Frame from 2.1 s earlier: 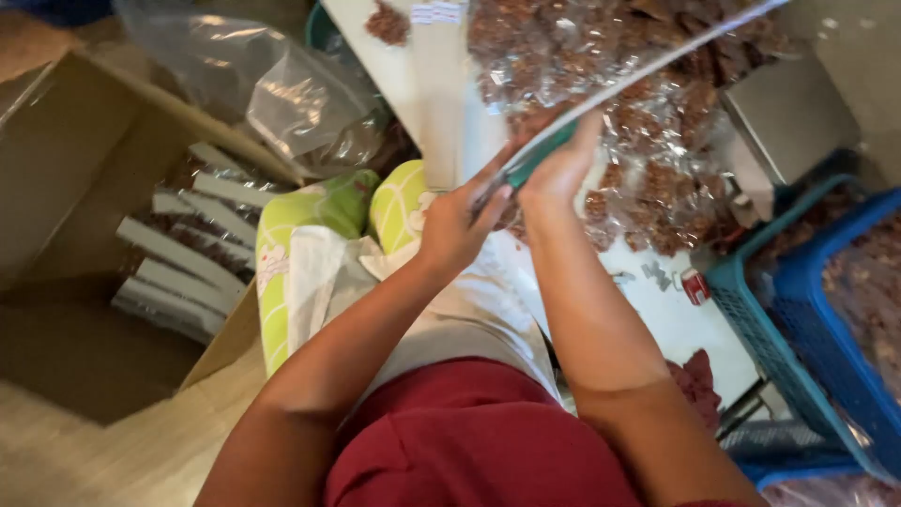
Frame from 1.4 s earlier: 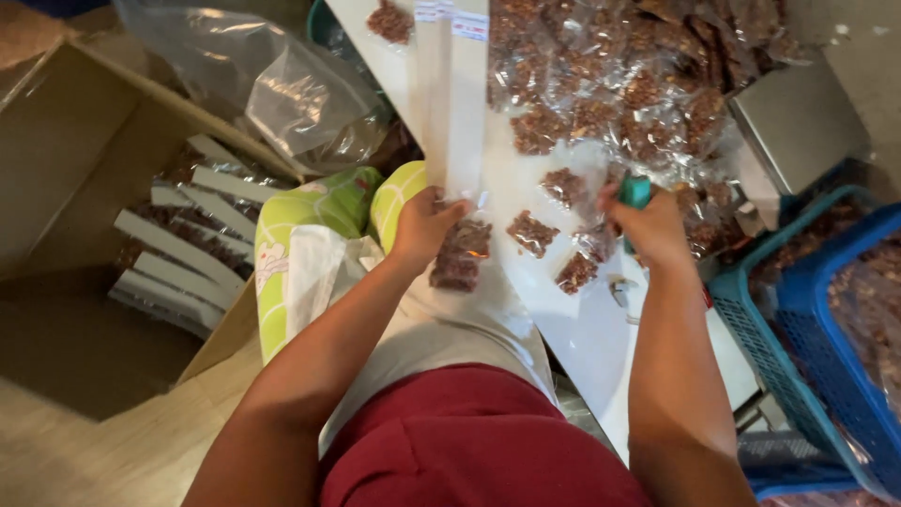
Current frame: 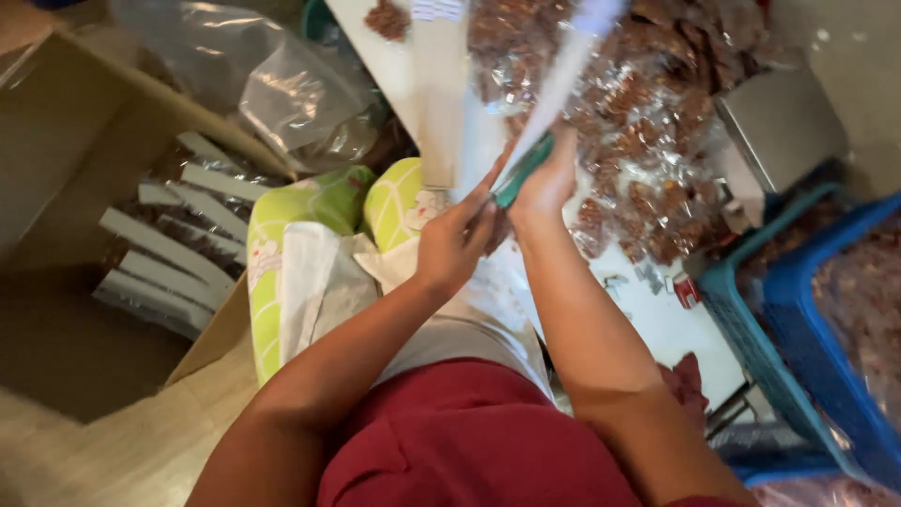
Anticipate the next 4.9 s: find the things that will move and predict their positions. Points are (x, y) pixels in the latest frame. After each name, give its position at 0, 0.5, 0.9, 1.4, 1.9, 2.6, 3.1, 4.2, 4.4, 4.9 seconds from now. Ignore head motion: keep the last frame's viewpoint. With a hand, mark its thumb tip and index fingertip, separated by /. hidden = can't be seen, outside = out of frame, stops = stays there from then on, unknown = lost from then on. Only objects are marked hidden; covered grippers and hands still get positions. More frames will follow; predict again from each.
teal stapler: (524, 170) (622, 224) (539, 201) (537, 189) (528, 180) (606, 229) (539, 184) (575, 172) (590, 179) (541, 164)
white labelled cardboard strip: (542, 120) (482, 142) (485, 136) (502, 140) (548, 138) (477, 164) (494, 155) (475, 167) (473, 168) (484, 157)
small clear snack packet: hidden (590, 237) (470, 239) (479, 231) (477, 231) (475, 231) hidden hidden hidden hidden
small clear snack packet: hidden hidden hidden hidden hidden (544, 238) (484, 226) (474, 214) (471, 215) hidden
small clear snack packet: hidden hidden hidden hidden hidden hidden hidden hidden (575, 157) (480, 207)
left hand: (497, 209)/(496, 175) (476, 208)/(459, 204) (461, 190)/(461, 194) (471, 193)/(480, 178) (495, 215)/(505, 171) (478, 196)/(469, 194) (472, 196)/(477, 176) (463, 182)/(462, 171) (469, 179)/(463, 184) (479, 178)/(470, 179)
right hand: (561, 119)/(530, 141) (610, 227)/(633, 215) (506, 212)/(515, 202) (497, 186)/(510, 188) (570, 134)/(535, 146) (575, 242)/(578, 231) (497, 196)/(510, 193) (568, 182)/(579, 171) (575, 186)/(591, 174) (510, 179)/(514, 168)

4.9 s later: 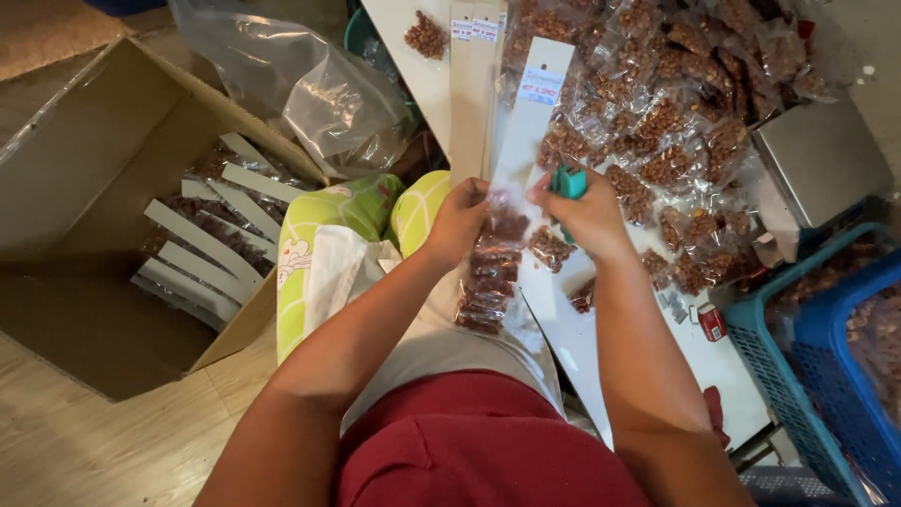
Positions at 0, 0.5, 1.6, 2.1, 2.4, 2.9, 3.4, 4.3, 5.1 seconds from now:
teal stapler: (569, 186) (576, 179) (636, 211) (580, 165) (584, 162) (559, 153) (622, 125) (570, 142) (558, 116)
white labelled cardboard strip: (512, 176) (520, 178) (504, 184) (518, 176) (521, 174) (532, 178) (493, 189) (512, 179) (494, 195)
small clear snack packet: hidden hidden (591, 214) (519, 206) (519, 210) (507, 204) (497, 200) hidden hidden
small clear snack packet: (560, 150) (560, 150) (560, 150) hidden hidden hidden (561, 147) (516, 177) (498, 186)
left hand: (506, 196)/(497, 196) (501, 193)/(511, 173) (500, 185)/(494, 186) (508, 160)/(518, 156) (514, 173)/(518, 156) (516, 183)/(525, 146) (487, 172)/(481, 176) (506, 147)/(506, 130) (496, 163)/(490, 154)
right hand: (537, 199)/(542, 188) (531, 179)/(543, 173) (605, 217)/(612, 217) (535, 168)/(550, 161) (544, 160)/(556, 154) (612, 119)/(580, 112) (584, 135)/(607, 136) (527, 145)/(542, 139) (533, 132)/(550, 119)

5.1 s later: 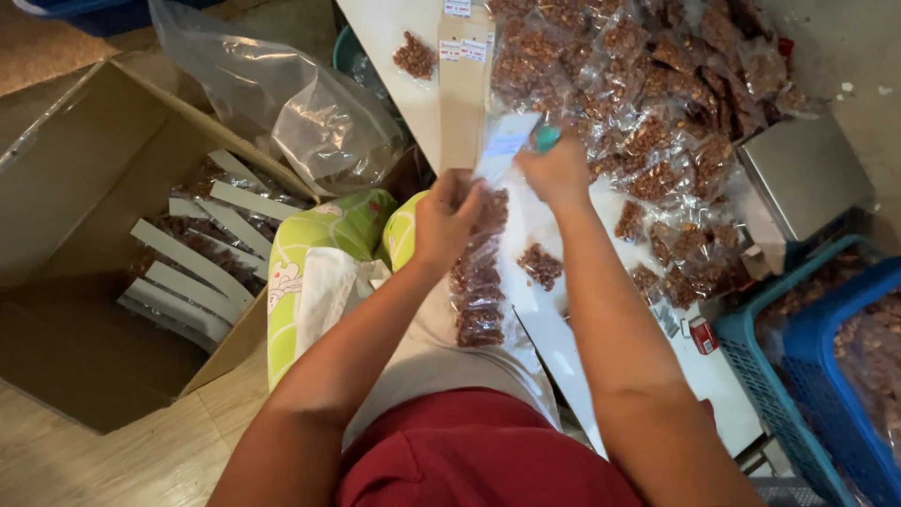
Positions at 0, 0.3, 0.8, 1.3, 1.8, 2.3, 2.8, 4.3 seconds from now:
teal stapler: (546, 139) (546, 183) (552, 159) (571, 135) (556, 136) (652, 205) (675, 226) (562, 220)
white labelled cardboard strip: (484, 223) (472, 214) (486, 209) (489, 217) (493, 216) (237, 276) hidden hidden
white labelled cardboard strip: hidden hidden hidden hidden hidden (399, 173) (399, 173) (457, 145)
small clear snack packet: hidden (543, 151) (499, 185) (499, 194) hidden hidden hidden hidden
left hand: (486, 191)/(479, 182) (470, 171)/(460, 175) (471, 149)/(490, 146) (486, 167)/(492, 141) (504, 186)/(502, 163) (219, 281)/(213, 271) (281, 286)/(285, 278) (438, 209)/(445, 198)
right hand: (522, 156)/(539, 142) (537, 187)/(547, 169) (505, 155)/(525, 161) (621, 84)/(590, 95) (607, 84)/(581, 74) (635, 184)/(655, 184) (707, 206)/(693, 202) (551, 230)/(565, 190)

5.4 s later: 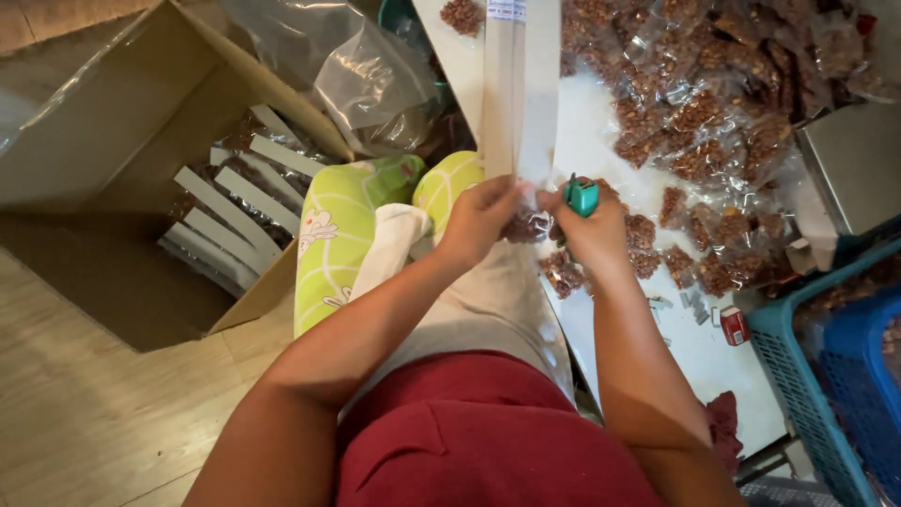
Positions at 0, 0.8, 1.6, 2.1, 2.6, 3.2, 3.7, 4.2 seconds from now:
teal stapler: (581, 197) (589, 179) (627, 181) (604, 245) (585, 213) (632, 172) (596, 153) (607, 175)
white labelled cardboard strip: (539, 99) (543, 96) (591, 107) (516, 106) (548, 106) (596, 100) (620, 94) (591, 103)
small clear snack packet: (527, 225) (522, 215) (523, 223) (485, 214) (495, 223) hidden hidden hidden
small clear snack packet: (562, 273) (562, 273) (562, 273) (562, 273) (521, 263) (539, 212) (537, 201) (520, 223)
left hand: (523, 186)/(528, 189) (516, 189)/(521, 168) (523, 190)/(527, 168) (476, 169)/(483, 160) (500, 178)/(509, 169) (528, 189)/(536, 163) (525, 181)/(537, 147) (516, 195)/(519, 185)
right hand: (543, 195)/(557, 208) (567, 168)/(569, 175) (619, 149)/(614, 158) (590, 258)/(601, 253) (548, 234)/(550, 211) (647, 122)/(627, 140) (655, 99)/(611, 114) (589, 163)/(591, 166)

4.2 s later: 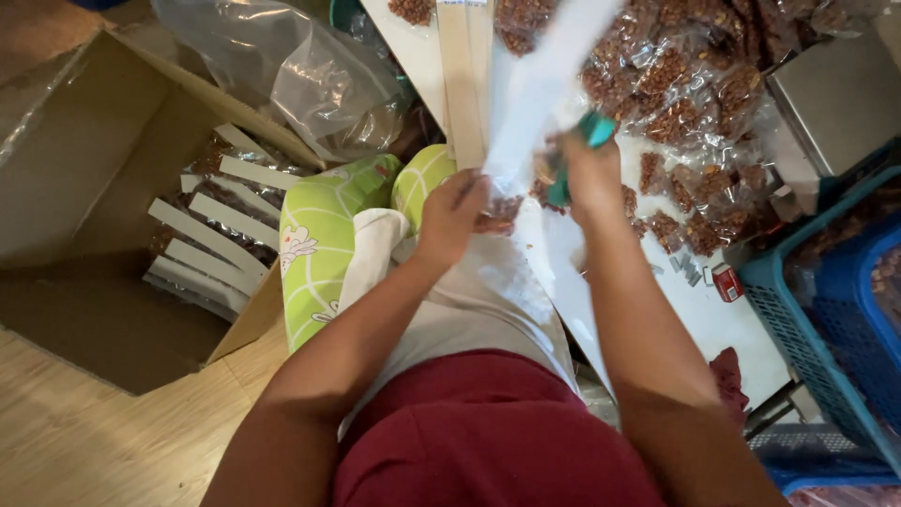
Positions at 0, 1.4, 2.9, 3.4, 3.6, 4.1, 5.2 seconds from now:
teal stapler: (580, 152) (610, 187) (640, 127) (622, 152) (605, 155) (560, 147) (597, 133)
white labelled cardboard strip: (542, 87) (496, 83) (492, 95) (453, 114) (463, 108) (517, 77) (538, 90)
small clear snack packet: hidden (541, 214) (492, 235) (474, 217) (476, 218) hidden hidden
small clear snack packet: hidden (556, 134) (556, 134) (578, 157) (556, 170) (504, 200) (519, 226)
left hand: (491, 185)/(493, 174) (492, 170)/(489, 153) (487, 188)/(481, 188) (473, 173)/(455, 166) (472, 170)/(464, 160) (493, 169)/(504, 171) (499, 179)/(505, 161)
right hand: (560, 143)/(563, 145) (580, 206)/(576, 188) (610, 116)/(619, 113) (581, 144)/(584, 144) (591, 169)/(597, 156) (527, 159)/(538, 156) (575, 108)/(588, 116)

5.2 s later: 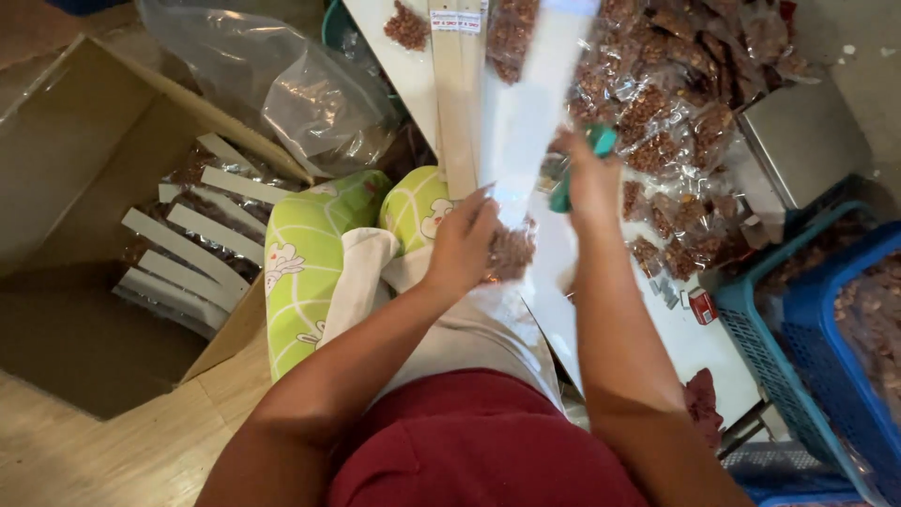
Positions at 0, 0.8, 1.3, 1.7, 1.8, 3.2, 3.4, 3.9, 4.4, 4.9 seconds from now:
teal stapler: (586, 162) (606, 201) (534, 190) (532, 164) (526, 165) (533, 180) (554, 170) (533, 166) (576, 202) (590, 186)
white labelled cardboard strip: (532, 120) (467, 144) (499, 131) (518, 118) (520, 130) (493, 140) (500, 141) (528, 152) (473, 168) (476, 163)
small clear snack packet: (511, 249) (475, 232) hidden hidden hidden hidden hidden hidden hidden hidden
small clear snack packet: hidden (562, 204) (487, 222) (501, 220) hidden hidden hidden hidden hidden hidden
small clear snack packet: hidden hidden hidden hidden hidden (590, 172) (590, 172) (590, 172) (589, 176) (521, 197)
left hand: (493, 204)/(498, 186) (469, 195)/(450, 191) (471, 189)/(482, 189) (483, 199)/(489, 172) (485, 199)/(492, 172) (470, 189)/(481, 183) (477, 192)/(481, 176) (494, 204)/(498, 174) (474, 186)/(465, 184) (476, 182)/(466, 170)
right hand: (566, 137)/(577, 145) (579, 198)/(584, 199) (503, 196)/(514, 201) (553, 93)/(533, 116) (553, 96)/(529, 118) (504, 189)/(511, 185) (529, 159)/(534, 168) (555, 110)/(541, 123) (559, 207)/(579, 187) (560, 187)/(561, 179)

